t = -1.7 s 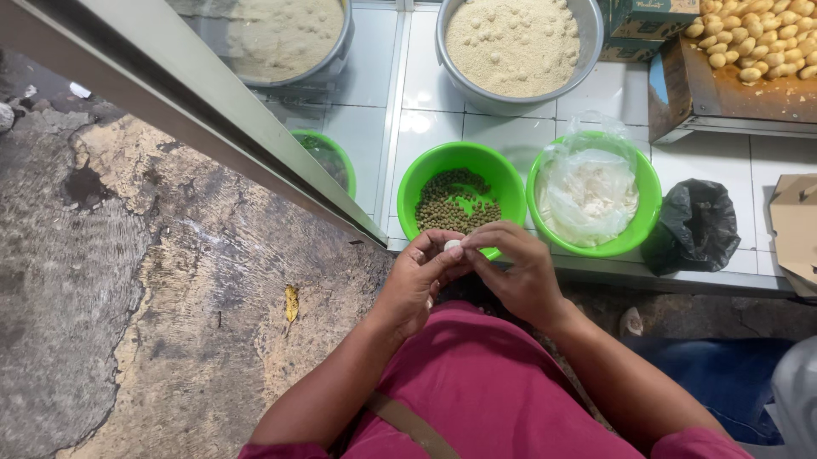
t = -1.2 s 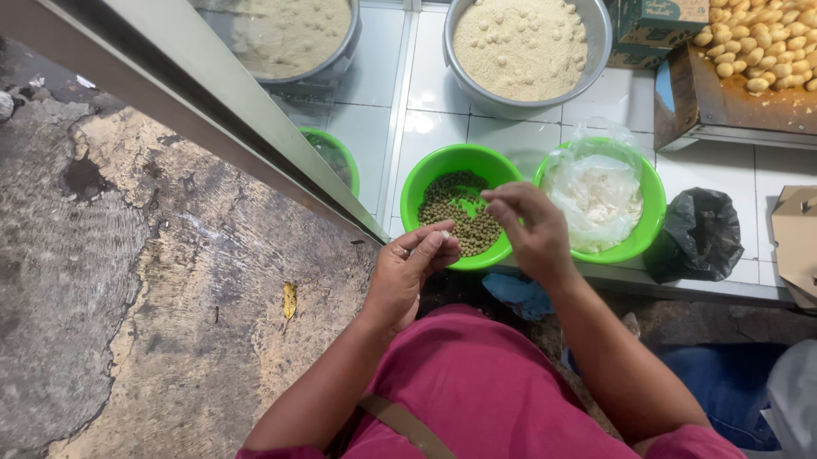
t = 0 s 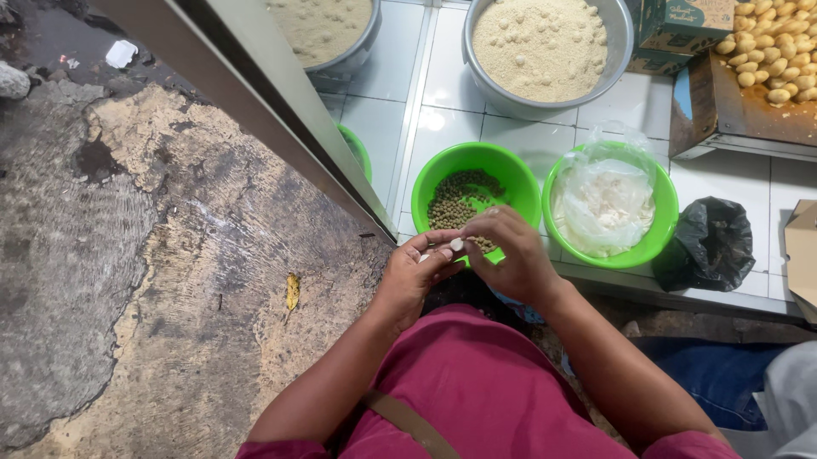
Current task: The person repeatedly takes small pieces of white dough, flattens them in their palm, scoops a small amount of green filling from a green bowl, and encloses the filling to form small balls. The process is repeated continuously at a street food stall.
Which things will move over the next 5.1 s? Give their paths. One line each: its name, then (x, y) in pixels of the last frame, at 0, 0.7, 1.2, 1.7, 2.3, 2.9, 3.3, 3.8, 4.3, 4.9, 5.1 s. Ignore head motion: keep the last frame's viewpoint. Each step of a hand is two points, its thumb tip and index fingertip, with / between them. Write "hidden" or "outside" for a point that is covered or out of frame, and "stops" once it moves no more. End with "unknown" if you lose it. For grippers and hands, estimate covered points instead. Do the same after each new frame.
small white dough piece: (456, 244) (463, 250) (452, 231) (481, 248) hidden hidden hidden hidden hidden hidden hidden
small white dough piece: hidden hidden hidden hidden hidden (465, 245) (470, 247) (447, 247) (427, 248) (467, 248) (477, 248)
white dough lump: hidden hidden (437, 259) (442, 301) (453, 275) hidden hidden hidden hidden hidden (442, 301)
left hand: (450, 249)/(458, 235) (456, 247)/(464, 237) (439, 228)/(447, 224) (467, 245)/(481, 237) (459, 248)/(482, 232) (464, 248)/(470, 239) (464, 248)/(476, 240) (439, 256)/(446, 243) (415, 248)/(423, 229) (453, 252)/(466, 239) (465, 244)/(469, 240)
right hand: (467, 245)/(468, 233) (473, 258)/(469, 244) (465, 265)/(455, 252) (481, 258)/(485, 233) (567, 196)/(605, 156) (478, 255)/(479, 241) (486, 253)/(482, 238) (461, 225)/(462, 217) (449, 230)/(447, 222) (470, 249)/(470, 239) (480, 259)/(486, 243)

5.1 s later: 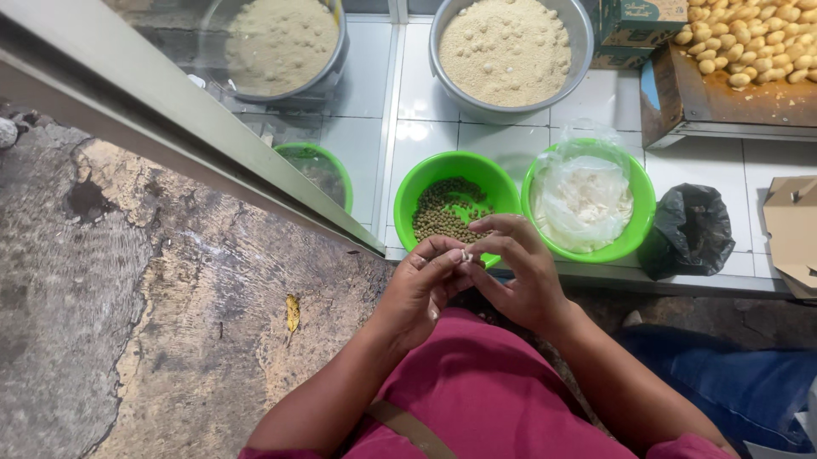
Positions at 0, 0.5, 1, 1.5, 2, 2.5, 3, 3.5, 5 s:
small white dough piece: (466, 255) (478, 260) (498, 261) hidden hidden hidden hidden hidden hidden
small white dough piece: hidden hidden hidden hidden (478, 245) (454, 252) (432, 258) (439, 253) (479, 258)
white dough lump: (434, 309) (460, 279) (458, 286) (446, 277) (451, 264) hidden hidden hidden (444, 284)
left hand: (454, 251)/(459, 247) (466, 257)/(485, 249) (466, 263)/(490, 251) (441, 242)/(472, 232) (441, 235)/(454, 245) (434, 244)/(449, 234) (425, 254)/(436, 245) (431, 256)/(438, 243) (449, 261)/(469, 250)
right hand: (469, 266)/(474, 249) (484, 271)/(486, 254) (497, 258)/(494, 247) (457, 290)/(452, 272) (485, 251)/(474, 236) (483, 225)/(480, 218) (472, 239)/(469, 235) (446, 251)/(445, 243) (475, 259)/(478, 249)

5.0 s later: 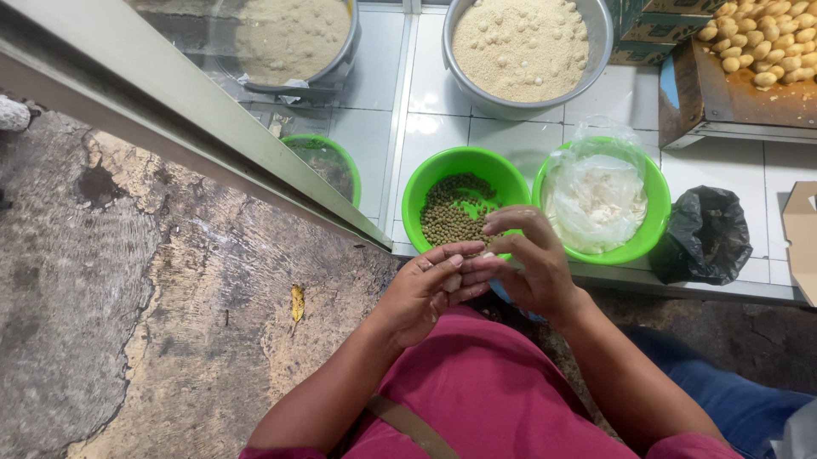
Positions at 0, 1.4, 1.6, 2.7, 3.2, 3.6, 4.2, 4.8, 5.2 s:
small white dough piece: hidden (460, 248) (458, 247) (447, 246) (468, 245) (471, 250) (484, 256) hidden hidden
white dough lump: (451, 282) (432, 306) hidden hidden (434, 299) (451, 275) (447, 278) (438, 269) (432, 263)
left hand: (456, 258)/(477, 247) (454, 250)/(464, 243) (437, 240)/(448, 224) (443, 249)/(449, 233) (455, 241)/(465, 236) (460, 245)/(476, 236) (454, 248)/(478, 240) (445, 241)/(454, 232) (422, 235)/(442, 245)
right hand: (483, 257)/(487, 247) (474, 257)/(469, 244) (489, 218)/(485, 208) (457, 257)/(453, 245) (466, 258)/(474, 239) (474, 258)/(475, 244) (478, 252)/(474, 238) (456, 260)/(449, 245) (464, 251)/(457, 235)

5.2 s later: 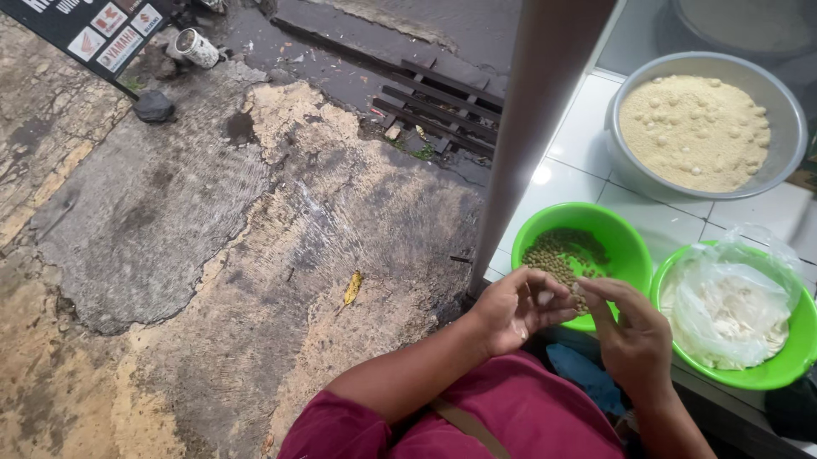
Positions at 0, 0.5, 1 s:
left hand: (545, 267)/(561, 285) (556, 284)/(572, 283) (559, 296)/(571, 284)
right hand: (585, 299)/(584, 281) (577, 284)/(593, 245) (598, 282)/(596, 277)

